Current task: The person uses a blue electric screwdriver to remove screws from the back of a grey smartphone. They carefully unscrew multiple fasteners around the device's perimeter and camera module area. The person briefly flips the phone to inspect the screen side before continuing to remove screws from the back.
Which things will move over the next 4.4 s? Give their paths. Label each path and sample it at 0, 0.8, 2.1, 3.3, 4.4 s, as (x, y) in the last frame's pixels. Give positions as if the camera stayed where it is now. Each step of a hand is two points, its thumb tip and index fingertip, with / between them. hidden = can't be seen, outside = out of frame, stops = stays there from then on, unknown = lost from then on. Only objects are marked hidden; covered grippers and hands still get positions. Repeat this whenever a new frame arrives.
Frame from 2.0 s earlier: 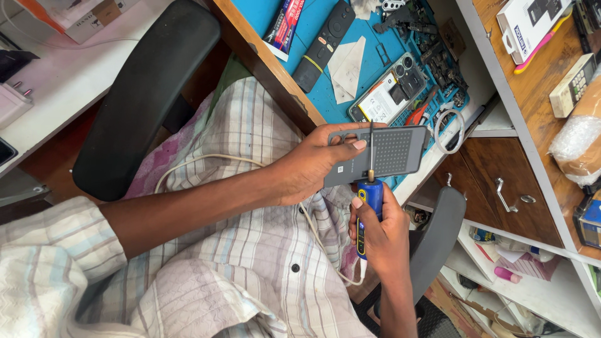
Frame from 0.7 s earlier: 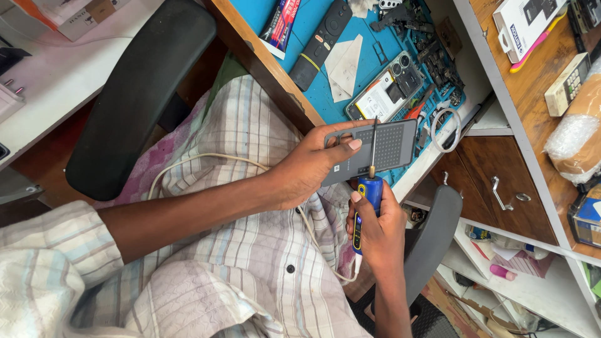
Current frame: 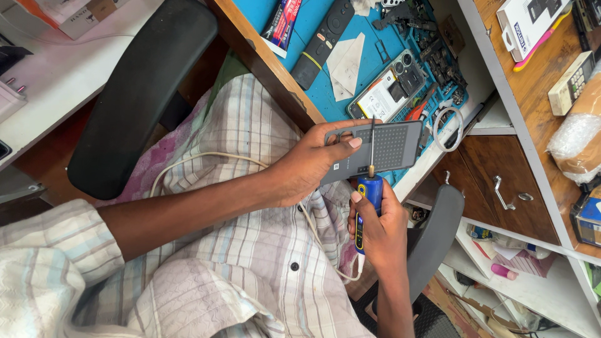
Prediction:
left hand: (361, 141)/(375, 127) (360, 148)/(376, 133) (357, 149)/(374, 134) stops

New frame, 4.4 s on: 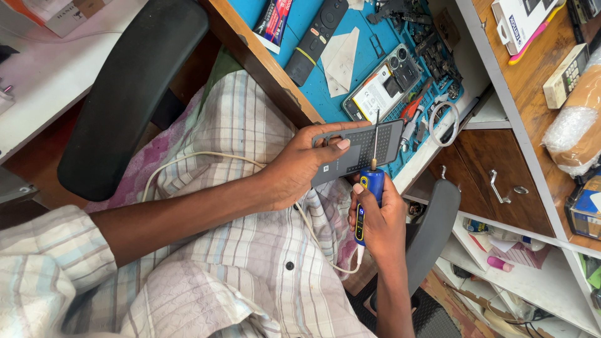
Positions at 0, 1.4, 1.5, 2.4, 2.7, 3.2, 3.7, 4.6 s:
grey phone back cover: (357, 151) (406, 146) (396, 140) (368, 147) (375, 148) (383, 175) hidden hidden
blue electric screwdriver: (368, 197) (449, 188) (440, 187) (427, 179) (431, 184) (500, 243) (442, 304) (390, 282)
smartphone with purple screen: hidden hidden hidden (436, 269) (464, 288) (483, 269) (499, 238) (510, 225)
left hand: (349, 145)/(367, 130) outside/(443, 326) outside/(450, 301) (425, 335)/(455, 229) outside/(467, 238) (448, 321)/(503, 213) (473, 276)/(486, 184) (471, 253)/(492, 182)
right hand: (357, 182)/(355, 185) (445, 167)/(457, 162) (437, 166)/(450, 160) (414, 164)/(424, 158) (425, 168)/(431, 161) (449, 219)/(505, 220) (399, 265)/(428, 260) (373, 261)/(363, 254)

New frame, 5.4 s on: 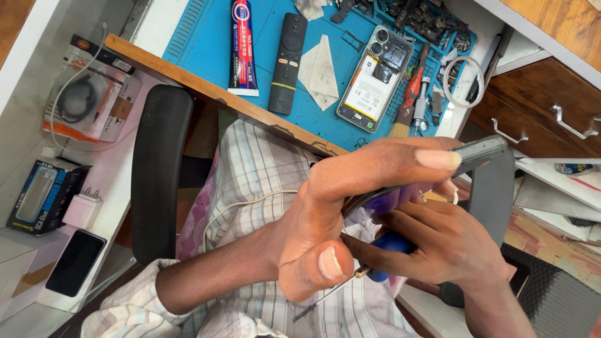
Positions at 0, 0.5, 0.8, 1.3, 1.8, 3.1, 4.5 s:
grey phone back cover: hidden hidden (457, 119) (455, 116) (467, 116) hidden (412, 177)
blue electric screwdriver: (389, 253) (445, 253) (474, 247) (464, 252) (471, 243) (428, 263) (416, 253)
smartphone with purple screen: (413, 183) (406, 187) (411, 188) (405, 185) (414, 186) (396, 181) outside
left hand: (335, 249)/(431, 160) (324, 232)/(398, 145) (333, 214)/(399, 146) (327, 202)/(403, 135) (331, 202)/(402, 142) (310, 193)/(384, 120) outside
right hand: (387, 239)/(351, 245) (408, 240)/(402, 233) (431, 216)/(428, 210) (427, 210)/(422, 217) (438, 203)/(431, 207) (392, 231)/(386, 238) (394, 229)/(375, 225)

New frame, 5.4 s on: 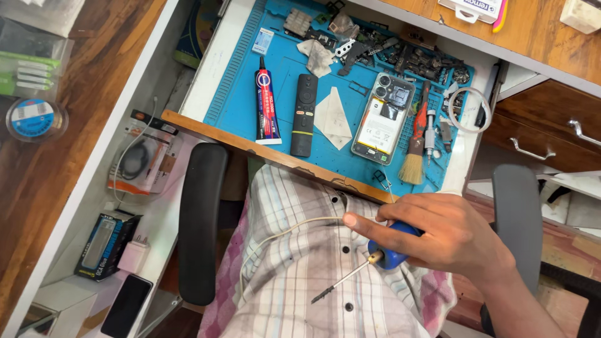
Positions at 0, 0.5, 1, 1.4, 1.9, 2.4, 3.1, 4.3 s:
grey phone back cover: (389, 188) (414, 179) (430, 157) (356, 124) (295, 88) (279, 91) (284, 98) (282, 110)
blue electric screwdriver: (392, 245) (424, 238) (563, 148) (494, 120) (405, 133) (331, 182) stops
left hand: (73, 163)/(104, 140) (129, 163)/(152, 138) (100, 140)/(136, 125) (255, 137)/(211, 48) (309, 86)/(344, 77) (318, 101)/(321, 48) (319, 99)/(345, 87) (317, 101)/(327, 67)
right hand: (380, 235)/(350, 221) (403, 229)/(397, 195) (487, 140)/(560, 98) (425, 118)/(496, 59) (384, 123)/(400, 96) (317, 173)/(319, 159) (320, 170)/(326, 156) (315, 170)/(321, 167)

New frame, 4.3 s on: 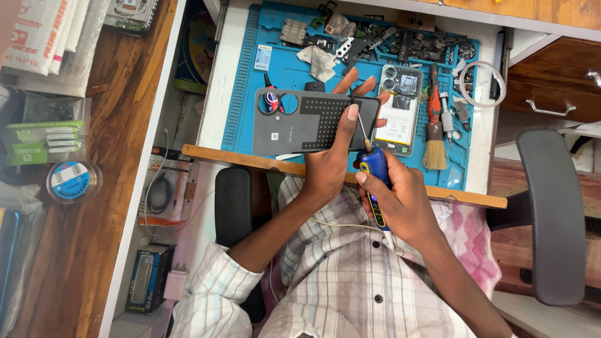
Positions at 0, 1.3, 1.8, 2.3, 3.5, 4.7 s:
grey phone back cover: (316, 122) (315, 125) (313, 126) (310, 130) (305, 131) (299, 135)
blue electric screwdriver: (375, 178) (374, 177) (372, 177) (370, 177) (367, 177) (361, 180)
left hand: (354, 108)/(353, 71) (354, 108)/(354, 77) (353, 109)/(351, 84) (350, 110)/(349, 89) (350, 111)/(341, 94) (347, 111)/(339, 95)

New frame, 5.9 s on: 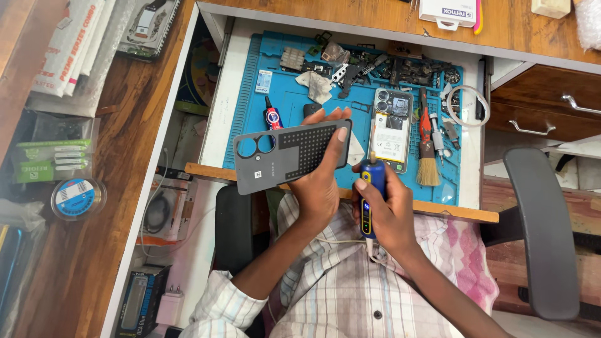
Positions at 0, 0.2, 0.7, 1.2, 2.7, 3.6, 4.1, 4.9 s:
grey phone back cover: (293, 154) (293, 155) (299, 157) (298, 158) (294, 160) (296, 161) (297, 166) (297, 168)
blue electric screwdriver: (370, 190) (364, 193) (360, 193) (361, 194) (366, 193) (361, 195) stops
left hand: (342, 133)/(325, 110) (343, 136)/(326, 115) (351, 135)/(342, 116) (349, 136)/(332, 117) (348, 141)/(330, 122) stops
right hand: (359, 181)/(355, 173) (350, 187)/(349, 172) (348, 192)/(348, 179) stops

